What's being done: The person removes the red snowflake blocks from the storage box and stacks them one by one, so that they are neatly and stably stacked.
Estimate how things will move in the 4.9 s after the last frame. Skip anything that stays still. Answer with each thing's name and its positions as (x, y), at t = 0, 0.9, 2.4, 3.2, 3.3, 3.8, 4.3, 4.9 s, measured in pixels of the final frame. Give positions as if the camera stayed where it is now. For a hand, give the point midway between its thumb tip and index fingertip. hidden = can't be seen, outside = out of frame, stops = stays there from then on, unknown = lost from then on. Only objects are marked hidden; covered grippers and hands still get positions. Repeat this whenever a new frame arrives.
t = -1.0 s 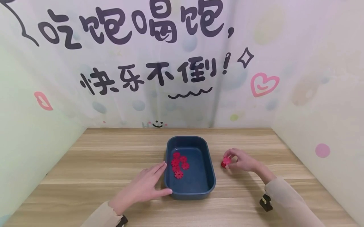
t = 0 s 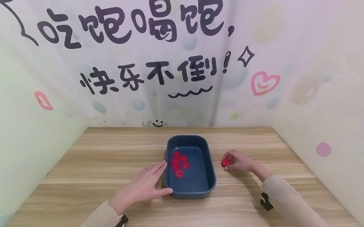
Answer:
right hand: (224, 164) (224, 164) (226, 150) (201, 148) (196, 146) (180, 136) (175, 151) (175, 161)

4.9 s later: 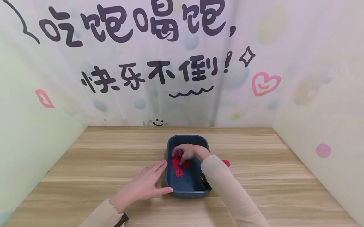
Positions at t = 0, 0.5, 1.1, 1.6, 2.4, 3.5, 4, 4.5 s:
red snowflake block: (175, 161) (175, 161) (175, 162) (176, 161) (177, 153) (195, 147) (208, 151) (221, 155)
right hand: (175, 160) (175, 161) (174, 162) (175, 161) (178, 153) (194, 148) (207, 152) (220, 157)

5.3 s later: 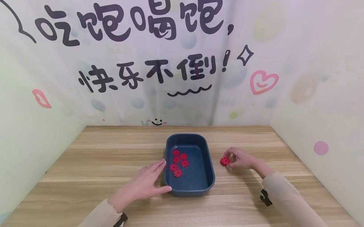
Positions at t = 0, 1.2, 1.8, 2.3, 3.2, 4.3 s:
right hand: (225, 162) (224, 162) (224, 162) (224, 163) (220, 137) (178, 137)

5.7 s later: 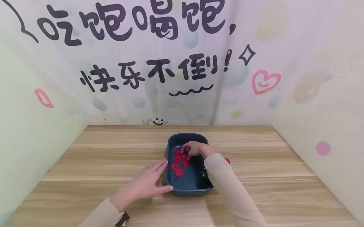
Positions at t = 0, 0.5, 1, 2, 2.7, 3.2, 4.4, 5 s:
red snowflake block: (185, 156) (185, 157) (186, 156) (187, 157) (186, 155) (183, 151) (196, 144) (209, 144)
right hand: (183, 156) (185, 157) (184, 156) (186, 157) (184, 156) (181, 152) (194, 145) (208, 145)

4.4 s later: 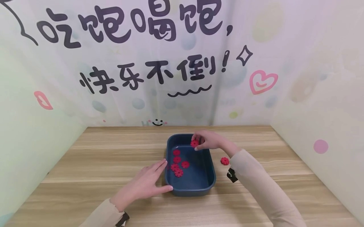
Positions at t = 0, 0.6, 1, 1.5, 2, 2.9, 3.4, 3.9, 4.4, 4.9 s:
red snowflake block: (195, 144) (208, 144) (215, 147) (223, 152) (226, 158) (225, 160) stops
right hand: (193, 145) (206, 145) (214, 148) (221, 154) (225, 159) (224, 161) (224, 161) (224, 161) (223, 162) (223, 156)

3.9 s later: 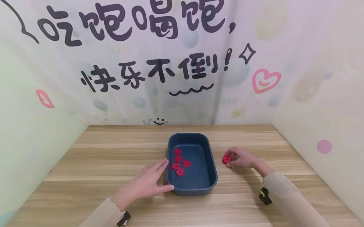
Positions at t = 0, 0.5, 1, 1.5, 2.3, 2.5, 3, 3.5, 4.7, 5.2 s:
right hand: (225, 161) (225, 161) (225, 155) (216, 136) (183, 140) (179, 146) (177, 157) stops

